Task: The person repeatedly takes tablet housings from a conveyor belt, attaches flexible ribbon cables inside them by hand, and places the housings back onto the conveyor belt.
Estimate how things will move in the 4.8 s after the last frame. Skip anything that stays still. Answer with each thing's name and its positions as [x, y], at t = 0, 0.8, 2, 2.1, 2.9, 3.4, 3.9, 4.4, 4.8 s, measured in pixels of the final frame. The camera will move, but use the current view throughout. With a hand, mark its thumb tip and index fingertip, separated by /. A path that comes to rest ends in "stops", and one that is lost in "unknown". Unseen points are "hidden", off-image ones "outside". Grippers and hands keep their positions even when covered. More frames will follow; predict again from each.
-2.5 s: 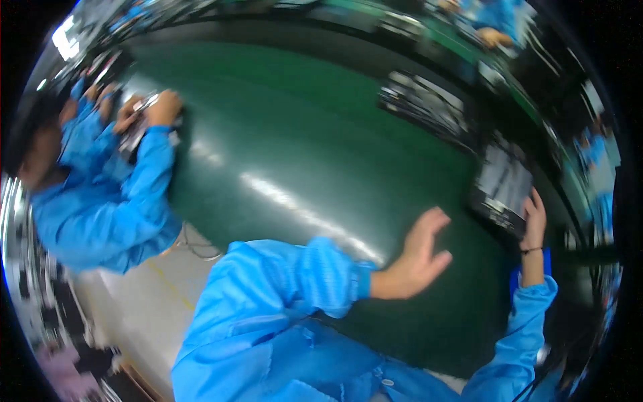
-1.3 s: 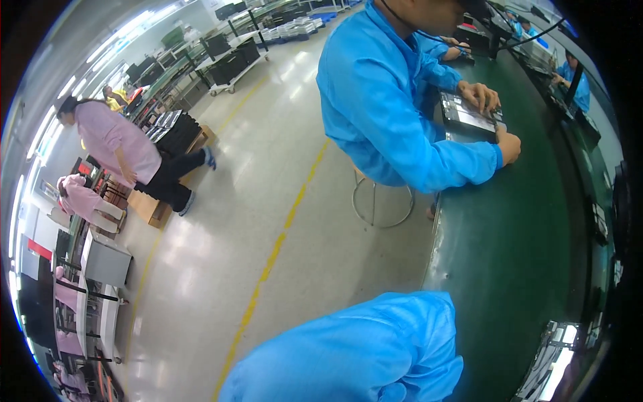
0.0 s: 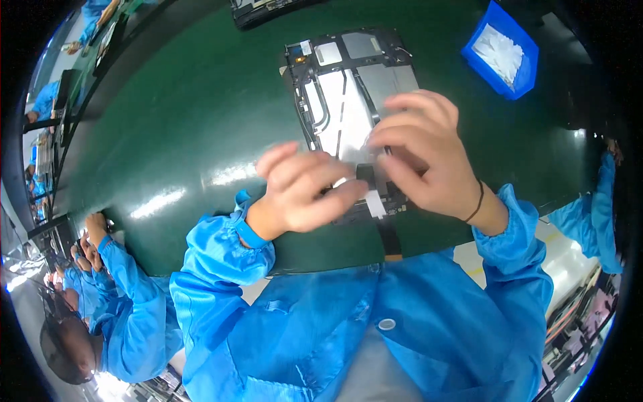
left hand: [346, 177]/[355, 179] [362, 142]/[364, 136] [362, 119]/[361, 100] [382, 133]/[379, 113] [405, 208]/[417, 211] [410, 147]/[403, 142] [406, 149]/[398, 142] [408, 152]/[399, 144] [409, 155]/[399, 146]
right hand: [392, 153]/[384, 138] [516, 52]/[519, 38] [423, 137]/[416, 113] [423, 150]/[420, 133] [506, 91]/[507, 85] [443, 200]/[439, 186] [432, 208]/[427, 198] [433, 207]/[430, 200] [435, 210]/[433, 201]

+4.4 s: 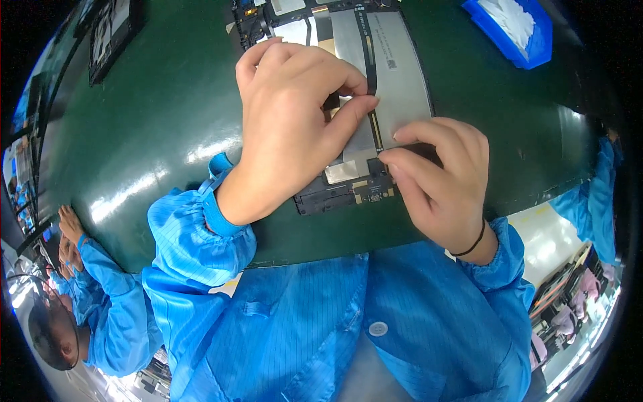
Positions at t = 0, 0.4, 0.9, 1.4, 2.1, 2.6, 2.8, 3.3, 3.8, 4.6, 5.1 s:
black tablet housing with silver plate: [334, 100] [334, 100] [334, 100] [348, 81] outside outside stops
black tablet housing with silver plate: hidden hidden hidden hidden hidden outside outside outside outside [415, 54] [426, 53]
left hand: [365, 100]/[351, 91] [367, 104]/[351, 93] [365, 104]/[352, 90] [342, 91]/[298, 23] [318, 146]/[259, 86] [356, 94]/[335, 40] [354, 79]/[335, 28] [335, 40]/[320, 10] [357, 29]/outside outside [387, 15]/outside
right hand: [402, 169]/[396, 159] [406, 172]/[401, 160] [405, 170]/[396, 159] [399, 141]/[387, 90] outside unknown

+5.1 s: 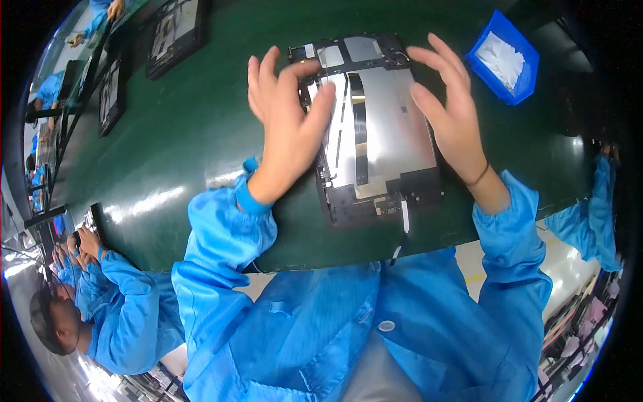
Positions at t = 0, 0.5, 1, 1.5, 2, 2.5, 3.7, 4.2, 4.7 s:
left hand: [331, 91]/[309, 66] [351, 202]/[364, 205] [354, 148]/[355, 141] [351, 130]/[344, 123] [331, 118]/[329, 89] [374, 214]/[395, 215] [385, 161]/[389, 156] [385, 148]/[384, 141] [386, 144]/[374, 139]
right hand: [420, 87]/[418, 49] [374, 185]/[376, 170] [515, 53]/[518, 45] [398, 225]/[378, 199] [417, 194]/[393, 193] [400, 197]/[393, 190] [524, 77]/[525, 70] [408, 205]/[405, 192] [409, 195]/[406, 184]

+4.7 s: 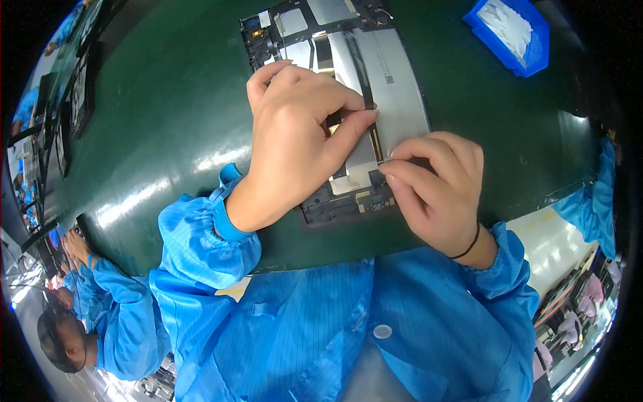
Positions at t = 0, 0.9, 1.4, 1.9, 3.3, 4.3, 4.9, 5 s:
black tablet housing with silver plate: [335, 111] [335, 111] [327, 86] [324, 108] hidden hidden hidden hidden
left hand: [367, 119]/[351, 114] [362, 118]/[348, 115] [378, 102]/[350, 47] [340, 106]/[281, 62] [401, 112]/[393, 111] [424, 111]/[403, 123] [434, 108]/[414, 115] [435, 106]/[415, 114]
right hand: [398, 179]/[394, 167] [396, 184]/[392, 172] [404, 183]/[395, 138] [434, 85]/[429, 46] [376, 117]/[340, 77] [389, 114]/[358, 87] [400, 109]/[370, 81] [399, 106]/[371, 79]

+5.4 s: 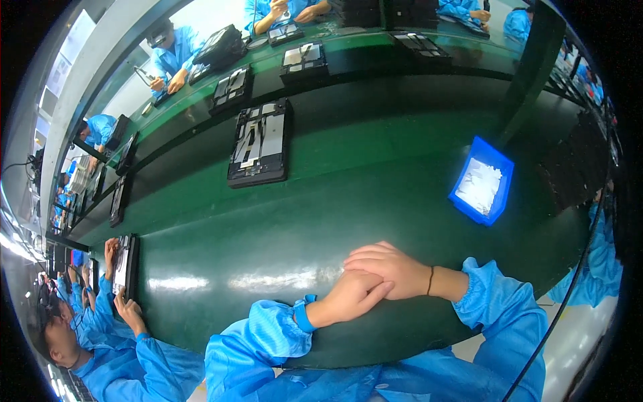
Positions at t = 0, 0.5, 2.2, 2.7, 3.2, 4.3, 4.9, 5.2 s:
right hand: [369, 287]/[348, 269] [374, 283]/[356, 266] [383, 279]/[365, 262] unknown

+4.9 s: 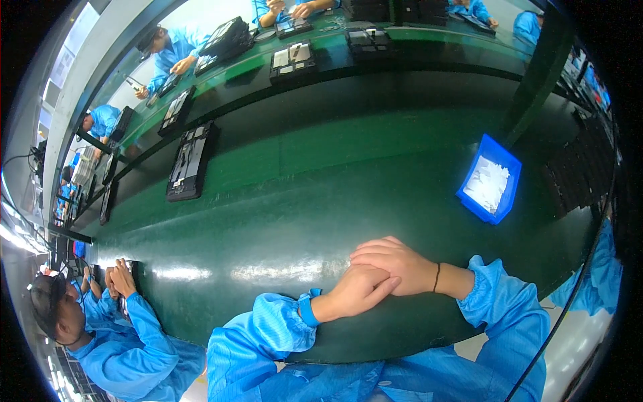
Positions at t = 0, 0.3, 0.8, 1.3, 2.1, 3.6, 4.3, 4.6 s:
left hand: [398, 282]/[386, 286] [396, 283]/[383, 288] [393, 285]/[380, 289] [389, 287]/[379, 290] [386, 288]/[376, 291] unknown

